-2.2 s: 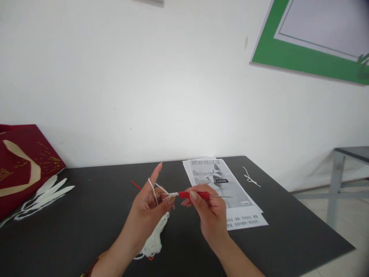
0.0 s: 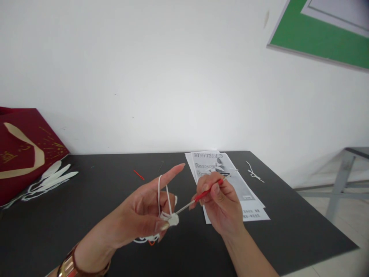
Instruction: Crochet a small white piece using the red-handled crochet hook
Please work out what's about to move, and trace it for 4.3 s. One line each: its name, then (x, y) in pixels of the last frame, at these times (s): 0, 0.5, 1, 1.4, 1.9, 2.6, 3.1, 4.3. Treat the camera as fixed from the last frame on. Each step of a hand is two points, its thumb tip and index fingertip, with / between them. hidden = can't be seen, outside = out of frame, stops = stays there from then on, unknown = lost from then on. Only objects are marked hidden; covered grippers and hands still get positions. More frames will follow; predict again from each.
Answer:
red-handled crochet hook: (206, 192) (213, 194) (219, 203) (204, 219) (196, 217) (185, 212) (197, 220) (200, 182)
small white crochet piece: (171, 219) (170, 221) (171, 215) (169, 206) (167, 189) (169, 187) (167, 185) (167, 190)
left hand: (172, 222)/(179, 167) (170, 225)/(181, 169) (171, 219)/(181, 168) (176, 210)/(179, 166) (170, 192)/(166, 156) (168, 187)/(158, 150) (168, 185)/(159, 151) (173, 192)/(171, 158)
right hand: (214, 184)/(209, 191) (219, 188)/(212, 192) (220, 204)/(212, 205) (196, 221)/(189, 218) (192, 214)/(188, 212) (183, 221)/(174, 217) (192, 220)/(184, 210) (201, 172)/(196, 182)

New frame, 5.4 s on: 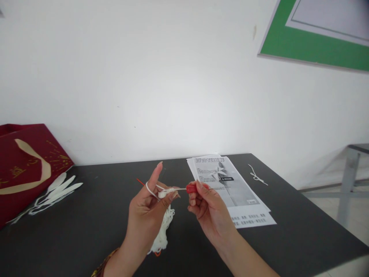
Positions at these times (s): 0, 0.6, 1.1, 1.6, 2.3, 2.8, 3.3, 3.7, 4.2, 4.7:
red-handled crochet hook: (197, 188) (200, 187) (197, 187) (196, 196) (200, 194) (205, 194) (207, 196) (207, 196) (202, 188) (200, 186)
small white crochet piece: (167, 192) (171, 190) (168, 190) (170, 192) (167, 192) (162, 196) (162, 203) (160, 205) (168, 201) (173, 194)
left hand: (176, 190)/(160, 164) (177, 191)/(169, 165) (174, 188)/(162, 164) (176, 188)/(160, 167) (171, 189)/(163, 162) (167, 194)/(163, 164) (164, 205)/(168, 170) (164, 208)/(170, 175) (174, 201)/(176, 177) (179, 194)/(178, 174)
right hand: (198, 181)/(190, 185) (201, 181)/(193, 183) (198, 181)/(191, 183) (193, 193)/(188, 189) (200, 192)/(195, 189) (204, 191)/(200, 188) (207, 196)/(204, 195) (209, 194)/(207, 195) (204, 182)/(201, 186) (201, 180)/(196, 184)

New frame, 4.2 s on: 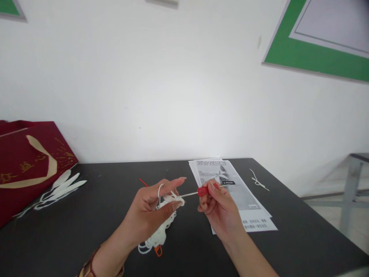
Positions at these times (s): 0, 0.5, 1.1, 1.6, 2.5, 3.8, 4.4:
red-handled crochet hook: (207, 189) (205, 188) (204, 189) (200, 204) (214, 194) (202, 189) (203, 193)
small white crochet piece: (175, 201) (179, 194) (179, 192) (178, 190) (173, 202) (180, 199) (180, 198)
left hand: (180, 201)/(183, 178) (184, 195)/(184, 175) (183, 191)/(180, 170) (180, 189)/(173, 167) (176, 202)/(177, 169) (184, 197)/(182, 170) (189, 197)/(183, 172)
right hand: (209, 184)/(206, 188) (206, 182)/(201, 185) (205, 183)/(200, 186) (195, 204)/(191, 197) (215, 191)/(209, 192) (204, 183)/(197, 184) (189, 197)/(193, 191)

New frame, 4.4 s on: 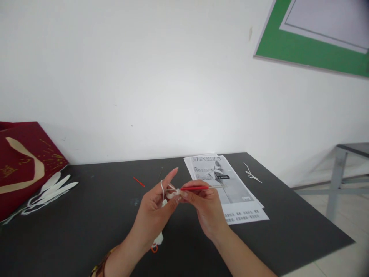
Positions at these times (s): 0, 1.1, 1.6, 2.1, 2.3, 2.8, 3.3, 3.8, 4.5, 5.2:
red-handled crochet hook: (194, 189) (193, 194) (194, 191) (196, 185) (195, 185) (198, 183) (193, 201) (193, 186) (199, 190) (204, 194)
small white crochet piece: (172, 195) (173, 200) (176, 198) (178, 196) (177, 194) (177, 190) (173, 186) (175, 198) (176, 216) (175, 217)
left hand: (181, 193)/(175, 169) (174, 205)/(180, 177) (182, 198)/(178, 170) (180, 197)/(179, 170) (180, 196)/(175, 167) (179, 192)/(173, 167) (174, 187)/(170, 166) (177, 202)/(178, 174) (177, 220)/(184, 190) (176, 222)/(184, 193)
right hand: (181, 193)/(185, 187) (180, 197)/(184, 193) (181, 195)/(186, 192) (193, 182)/(189, 185) (191, 183)/(189, 184) (196, 180)/(190, 182) (186, 198)/(180, 192) (195, 182)/(190, 184) (201, 183)/(198, 193) (202, 191)/(197, 197)

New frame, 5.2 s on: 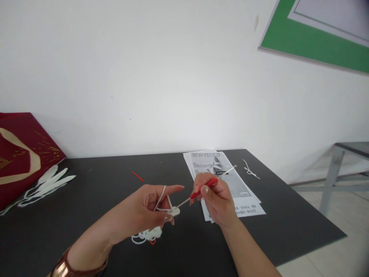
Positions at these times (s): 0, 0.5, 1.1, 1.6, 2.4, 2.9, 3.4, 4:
red-handled crochet hook: (204, 189) (199, 202) (190, 202) (191, 191) (193, 205) (206, 197) (211, 191) (201, 179)
small white crochet piece: (174, 211) (170, 200) (168, 182) (170, 182) (172, 183) (172, 183) (174, 192) (175, 193)
left hand: (175, 215)/(183, 188) (176, 202)/(176, 182) (176, 182)/(165, 164) (174, 182)/(167, 161) (173, 182)/(171, 166) (176, 185)/(174, 172) (177, 197)/(180, 182) (181, 197)/(183, 186)
right hand: (202, 185)/(197, 192) (190, 203)/(185, 203) (184, 202)/(175, 196) (186, 193)/(181, 189) (188, 204)/(180, 198) (199, 198)/(192, 194) (206, 189)/(201, 191) (201, 171)/(197, 178)

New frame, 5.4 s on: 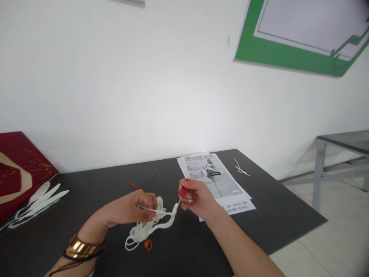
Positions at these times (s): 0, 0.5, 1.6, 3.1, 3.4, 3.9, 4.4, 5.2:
red-handled crochet hook: (184, 190) (185, 188) (184, 183) (182, 186) (174, 207) (179, 188) (186, 185) (189, 191)
small white crochet piece: (168, 220) (167, 212) (164, 202) (161, 185) (161, 186) (159, 188) (155, 190) (155, 205)
left hand: (156, 217)/(147, 225) (168, 197)/(177, 186) (160, 194)/(171, 179) (165, 184)/(152, 166) (163, 185)/(155, 167) (160, 189)/(155, 164) (154, 190)/(153, 162) (146, 208)/(164, 173)
right hand: (180, 182)/(181, 189) (181, 179)/(184, 187) (184, 175)/(183, 181) (179, 183)/(176, 183) (172, 209)/(159, 198) (177, 187)/(174, 185) (185, 183)/(181, 183) (188, 192)/(185, 191)

